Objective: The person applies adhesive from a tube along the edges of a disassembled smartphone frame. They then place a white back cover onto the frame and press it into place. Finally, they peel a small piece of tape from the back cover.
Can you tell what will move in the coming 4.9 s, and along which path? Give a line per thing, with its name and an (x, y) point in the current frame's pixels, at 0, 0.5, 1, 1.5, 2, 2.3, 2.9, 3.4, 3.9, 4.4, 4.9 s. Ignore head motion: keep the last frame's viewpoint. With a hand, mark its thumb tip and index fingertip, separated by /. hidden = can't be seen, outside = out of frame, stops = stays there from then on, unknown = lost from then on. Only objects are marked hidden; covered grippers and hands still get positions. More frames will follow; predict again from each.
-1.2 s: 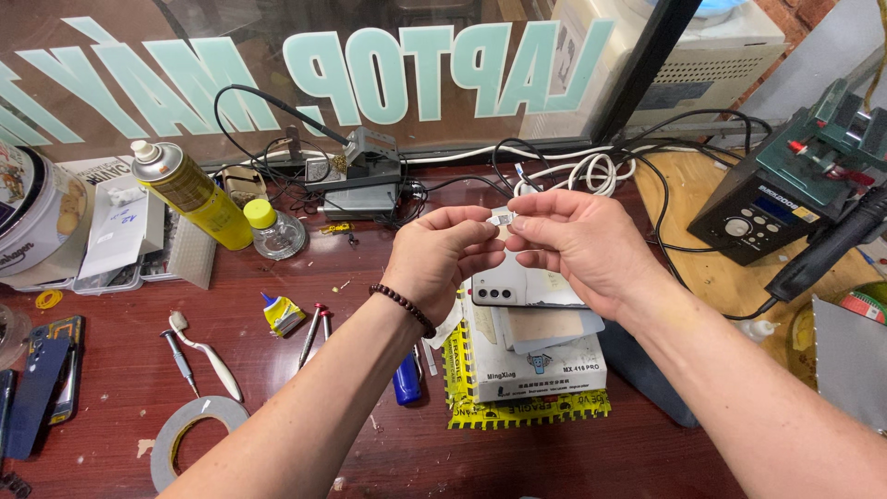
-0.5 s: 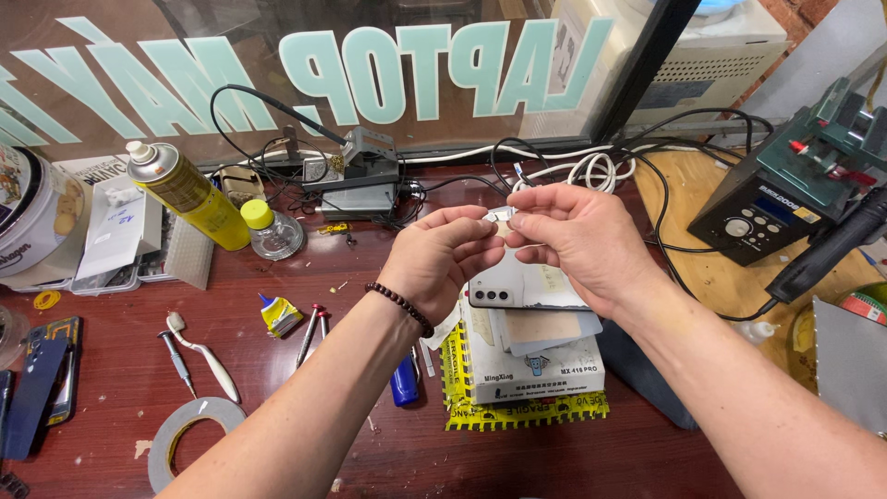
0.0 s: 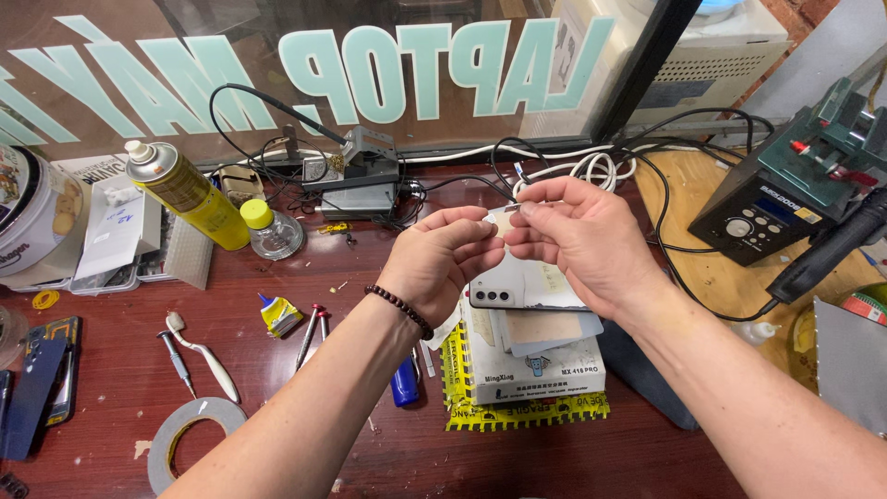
small sticker-like piece of tape: (504, 209) (507, 211) (504, 213) (503, 216) (511, 217) (518, 223) (516, 221) stops
right hand: (529, 209)/(520, 200) (521, 212)/(512, 199) (521, 217)/(509, 203) (517, 222)/(506, 207) (532, 204)/(524, 215) (539, 210)/(534, 219) (538, 209)/(530, 218) (538, 212)/(528, 221) (527, 222)/(521, 211) (526, 225)/(518, 213) (524, 228)/(516, 217)

